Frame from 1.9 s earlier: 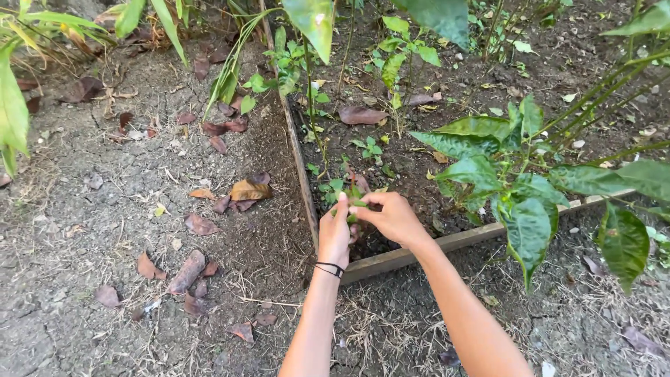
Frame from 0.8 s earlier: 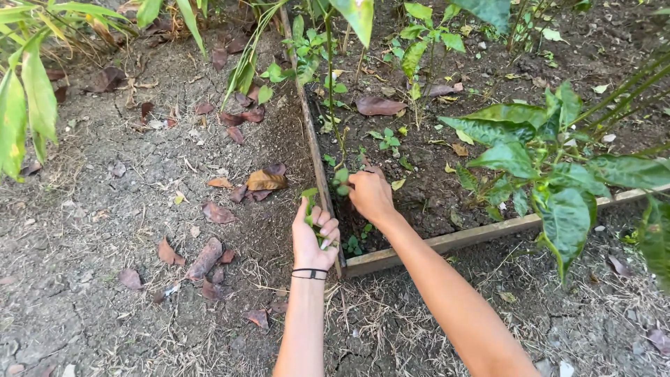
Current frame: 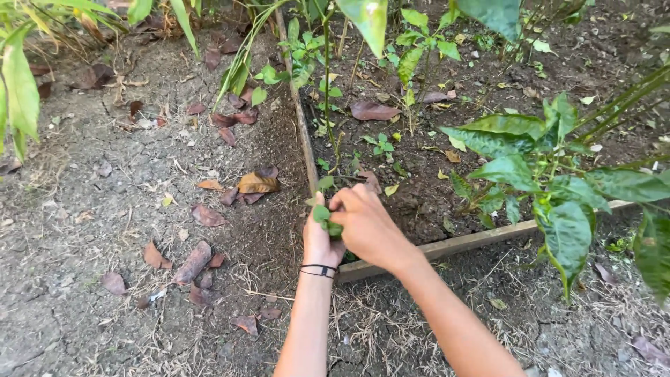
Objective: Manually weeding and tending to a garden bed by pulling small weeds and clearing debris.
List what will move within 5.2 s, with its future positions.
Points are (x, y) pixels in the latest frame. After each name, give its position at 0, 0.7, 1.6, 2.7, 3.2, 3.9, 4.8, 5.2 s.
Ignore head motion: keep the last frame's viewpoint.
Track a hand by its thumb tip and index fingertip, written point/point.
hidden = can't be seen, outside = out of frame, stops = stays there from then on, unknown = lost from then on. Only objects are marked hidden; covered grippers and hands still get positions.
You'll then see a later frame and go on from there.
bunch of green leafy weeds: (325, 212) (322, 214) (323, 218) (331, 213) (333, 213) (354, 216) (356, 223) (351, 221)
small dark green weed sprig: (355, 246) (355, 246) (355, 246) (374, 189) (383, 189) hidden hidden hidden
small green weed rosette: (380, 145) (380, 145) (380, 145) (380, 145) (380, 145) (380, 145) (405, 164) (384, 180)
left hand: (315, 195)/(332, 203) (314, 195)/(326, 213) (318, 193)/(327, 211) (318, 192)/(335, 198) (320, 194)/(336, 198) (352, 197)/(354, 211) (350, 198)/(365, 210) (330, 194)/(355, 210)
right hand: (343, 218)/(334, 217) (369, 231)/(369, 222) (371, 242)/(363, 236) (379, 199)/(384, 194) (390, 202)/(391, 195) (403, 153)/(402, 147) (415, 171)/(412, 161) (391, 177)/(391, 176)

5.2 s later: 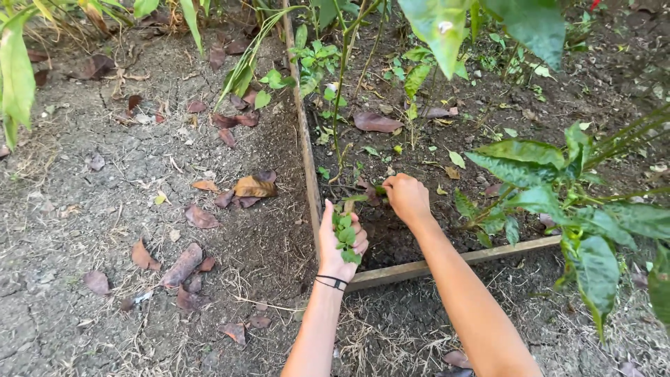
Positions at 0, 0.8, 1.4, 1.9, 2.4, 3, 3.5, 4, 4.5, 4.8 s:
small green weed rosette: (380, 191) (362, 226) hidden hidden hidden hidden hidden hidden hidden hidden
left hand: (326, 202)/(351, 220) (342, 206)/(362, 202) (337, 201)/(344, 217) (334, 203)/(341, 218) (336, 203)/(343, 218) (338, 202)/(345, 217) (340, 202)/(347, 217) (340, 201)/(348, 215) (340, 202)/(358, 203) (331, 198)/(342, 203)
right hand: (385, 188)/(385, 186) (381, 228)/(359, 218) (417, 222)/(419, 215) (426, 220)/(423, 220) (426, 227)/(424, 224) (425, 222)/(426, 219) (414, 212)/(415, 210) (414, 224)/(421, 222) (356, 219)/(356, 217) (373, 198)/(360, 185)

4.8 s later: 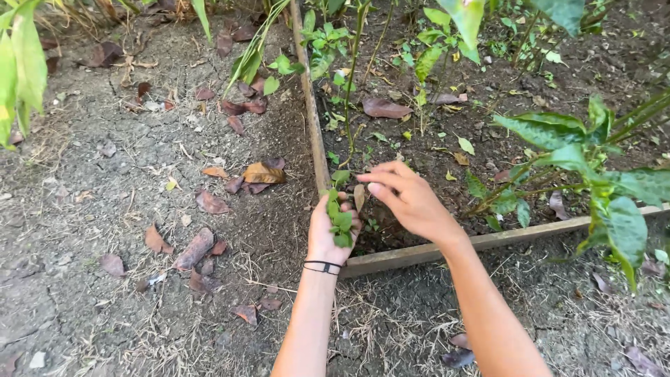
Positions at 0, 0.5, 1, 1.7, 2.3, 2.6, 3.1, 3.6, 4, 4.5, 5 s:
bunch of green leafy weeds: (339, 216) (330, 221) (324, 222) (322, 220) (325, 222) (325, 224) (342, 222) (345, 225) (347, 227) (347, 230) (313, 230)
left hand: (330, 192)/(340, 197) (323, 190)/(327, 203) (319, 192)/(323, 204) (315, 191)/(319, 204) (317, 194)/(322, 206) (318, 196)/(324, 207) (324, 189)/(347, 190) (329, 192)/(344, 205) (329, 191)/(343, 209) (333, 195)/(338, 217) (303, 196)/(309, 219)
right hand: (371, 191)/(358, 178) (375, 227)/(374, 222) (370, 216)/(375, 210) (355, 228)/(352, 223) (352, 217)/(352, 215) (350, 218)/(353, 211) (347, 207)/(352, 203) (350, 217)/(344, 204) (355, 221)/(344, 211) (363, 219)/(351, 207) (379, 233)/(384, 234)

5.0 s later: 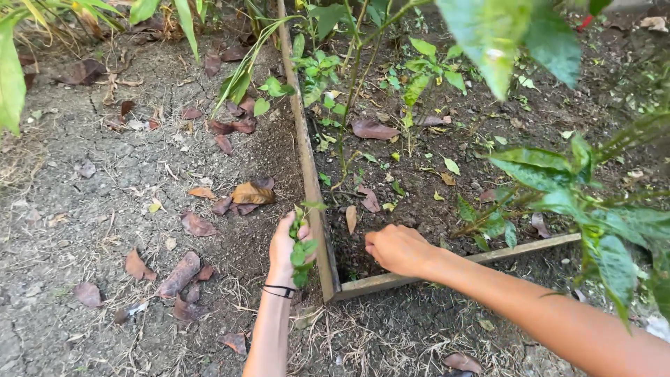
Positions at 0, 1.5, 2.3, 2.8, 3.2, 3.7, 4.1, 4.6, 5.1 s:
bunch of green leafy weeds: (301, 247) (233, 197) (255, 183) (264, 149) (266, 149) (267, 142) (269, 143) (270, 142) (278, 140)
small pale green weed seedling: hidden hidden (310, 75) (310, 75) (310, 75) (310, 75) (310, 75) (332, 88) (343, 86)
left hand: (291, 213)/(297, 237) (240, 172)/(235, 191) (275, 164)/(265, 182) (286, 133)/(295, 140) (288, 133)/(298, 140) (290, 126)/(297, 139) stops
right hand: (369, 249)/(373, 249) (337, 184)/(349, 183) (309, 183)/(319, 184) (341, 207)/(373, 210) (342, 211)/(349, 208) (354, 187)/(349, 182) (355, 163)/(357, 157) (337, 122)/(341, 119) (349, 118)/(351, 116)

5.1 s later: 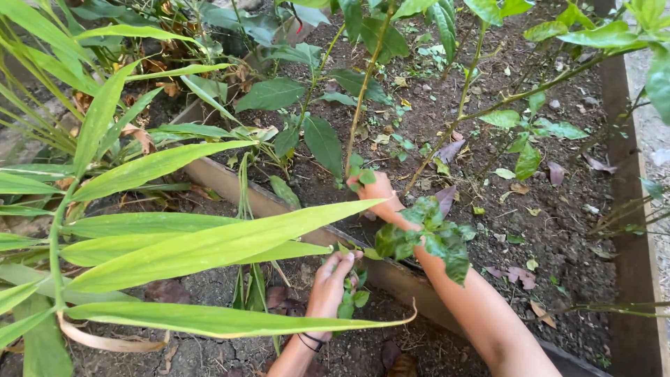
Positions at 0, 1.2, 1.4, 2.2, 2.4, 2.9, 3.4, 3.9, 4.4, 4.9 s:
bunch of green leafy weeds: (353, 286) (333, 266) (337, 240) (337, 227) (334, 220) (327, 219) (330, 221) (333, 222) (339, 222) (346, 222)
small pale green weed seedling: (359, 172) (372, 150) (375, 155) (339, 220) hidden hidden hidden hidden hidden hidden
left hand: (351, 256)/(360, 259) (318, 227)/(337, 227) (316, 203)/(340, 206) (307, 189)/(331, 200) (313, 182)/(323, 199) (312, 181)/(315, 200) (316, 182)/(320, 201) (319, 181)/(322, 202) (324, 185)/(335, 199) (316, 179)/(340, 198)
right hand: (353, 184)/(352, 180) (349, 169)/(353, 172) (347, 175)/(346, 169) (352, 230)/(334, 216) (371, 198)/(343, 185) (359, 194)/(357, 186) (363, 177)/(362, 175) (360, 180)/(354, 171) (359, 170)/(360, 167) (350, 212)/(327, 194)

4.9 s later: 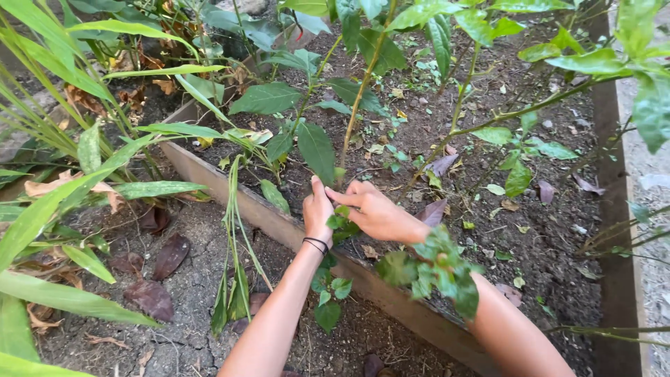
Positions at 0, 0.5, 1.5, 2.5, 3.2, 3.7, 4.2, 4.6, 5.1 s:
bunch of green leafy weeds: (340, 222) (339, 228) (340, 231) (380, 259) (419, 319) (418, 295) (403, 292) (357, 291) (350, 237)
left hand: (314, 177)/(336, 198) (326, 176)/(330, 201) (350, 184)/(354, 208) (391, 203)/(380, 229) (437, 273)/(432, 295) (425, 243)/(442, 263) (402, 248)/(406, 260) (381, 241)/(373, 264) (346, 193)/(344, 213)
right hand: (345, 211)/(324, 193) (392, 218)/(393, 219) (364, 199)/(365, 194) (477, 244)/(471, 241) (475, 248)/(475, 249) (464, 248)/(462, 242) (448, 262)/(453, 240) (461, 278)/(457, 275) (420, 282)/(414, 276)

